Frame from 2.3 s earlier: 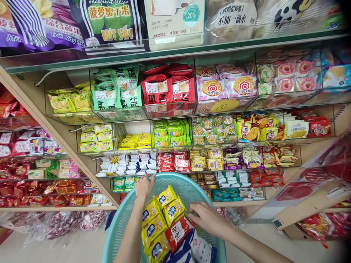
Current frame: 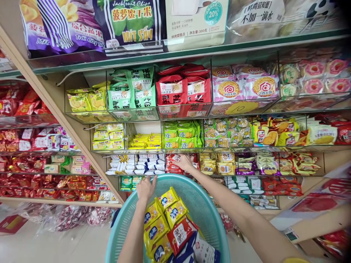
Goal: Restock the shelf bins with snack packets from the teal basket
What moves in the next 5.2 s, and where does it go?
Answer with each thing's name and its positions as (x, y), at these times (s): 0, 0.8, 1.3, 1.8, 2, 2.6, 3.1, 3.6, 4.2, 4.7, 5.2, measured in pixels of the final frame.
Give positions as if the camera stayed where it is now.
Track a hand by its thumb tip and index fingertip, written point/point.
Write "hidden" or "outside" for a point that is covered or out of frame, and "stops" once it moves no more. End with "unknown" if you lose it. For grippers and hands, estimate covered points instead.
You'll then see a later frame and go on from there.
teal plastic basket: (167, 232) (167, 233) (167, 236) (167, 239) (168, 239) (167, 240) (169, 242) (169, 241) (169, 241) (167, 238) (167, 227)
red and white snack packet: hidden (177, 160) (175, 186) (177, 215) (176, 216) (172, 219) (159, 261) outside (161, 262) (169, 244) (169, 244)
left hand: (156, 177)/(150, 179) (156, 176)/(151, 179) (156, 176)/(151, 179) (157, 176)/(152, 179) (158, 176)/(152, 179) (158, 177)/(152, 179) (159, 176)/(153, 179) (162, 180)/(154, 177) (161, 181)/(154, 178) (161, 179)/(154, 179) (160, 178)/(154, 177)
right hand: (172, 161)/(177, 156) (173, 163)/(176, 156) (176, 196)/(174, 184) (182, 222)/(175, 208) (181, 224)/(176, 208) (176, 230)/(173, 213) outside/(160, 249) outside/(157, 259) outside/(161, 250) (183, 242)/(177, 231) (183, 205)/(180, 197)

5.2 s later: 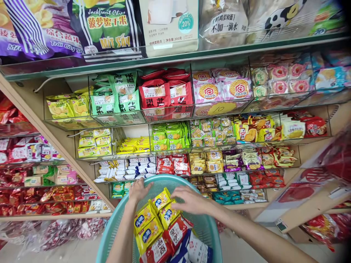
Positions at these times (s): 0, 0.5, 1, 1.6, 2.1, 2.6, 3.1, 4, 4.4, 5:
teal plastic basket: (159, 232) (158, 224) (158, 226) (157, 230) (156, 235) (157, 236) (157, 234) (156, 231) (156, 231) (155, 236)
red and white snack packet: hidden (179, 165) (179, 165) (180, 167) (173, 195) (167, 215) (166, 215) (162, 214) stops
right hand: (172, 207)/(170, 200) (183, 170)/(180, 161) (183, 170)/(178, 161) (183, 170)/(180, 160) (176, 203)/(167, 186) (173, 220)/(159, 206) (169, 216)/(160, 198) (166, 170)/(166, 157) stops

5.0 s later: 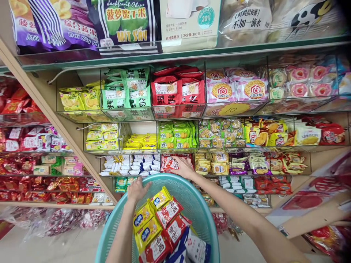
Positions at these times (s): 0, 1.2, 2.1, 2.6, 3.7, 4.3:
red and white snack packet: (172, 164) (148, 233) (149, 230) stops
right hand: (171, 170)/(172, 157) (151, 245)/(140, 224) (163, 225)/(154, 204) (189, 155)/(187, 155) (189, 150)/(188, 151) (191, 161)/(191, 161)

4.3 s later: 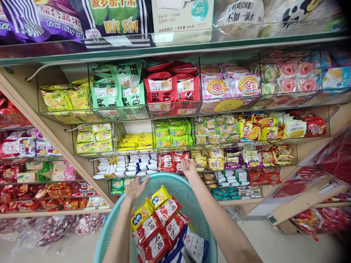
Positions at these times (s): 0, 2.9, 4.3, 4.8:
teal plastic basket: (156, 231) (192, 237) (180, 236) (178, 239)
left hand: (148, 176)/(142, 180) (177, 171)/(176, 176) (168, 174)/(166, 179) (165, 174)/(163, 178)
right hand: (188, 158)/(187, 158) (179, 166)/(183, 174) (175, 166)/(175, 169) unknown

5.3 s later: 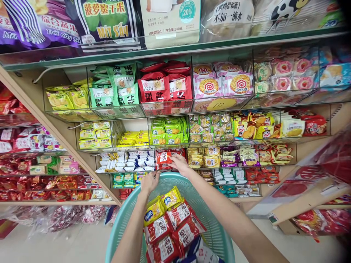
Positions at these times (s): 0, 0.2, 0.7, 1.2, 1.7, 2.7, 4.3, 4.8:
teal plastic basket: (169, 231) (169, 232) (172, 233) (172, 231) (172, 228) (170, 217) (167, 222) (167, 223)
red and white snack packet: (172, 158) (171, 167) (173, 226) (167, 250) (167, 248) hidden (166, 240) (166, 240)
right hand: (169, 158)/(172, 159) (180, 165)/(183, 165) (185, 220)/(186, 216) (180, 244)/(181, 241) (183, 246)/(184, 247) (181, 167)/(177, 159) (178, 168)/(172, 159) (178, 167)/(173, 155)

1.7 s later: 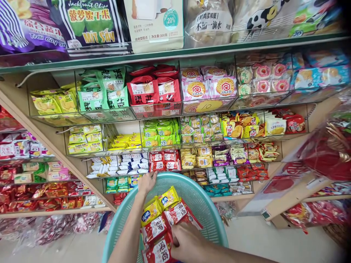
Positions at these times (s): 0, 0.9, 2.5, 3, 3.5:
teal plastic basket: (166, 231) (164, 219) (161, 225) (161, 226) (168, 229)
left hand: (157, 171)/(156, 176) (154, 172)/(153, 177) (150, 173)/(149, 179) (150, 172)/(149, 179) (161, 174)/(159, 181)
right hand: (176, 248)/(177, 249) (174, 169)/(170, 161) (172, 170)/(166, 160) (172, 168)/(167, 156) (172, 167)/(170, 152)

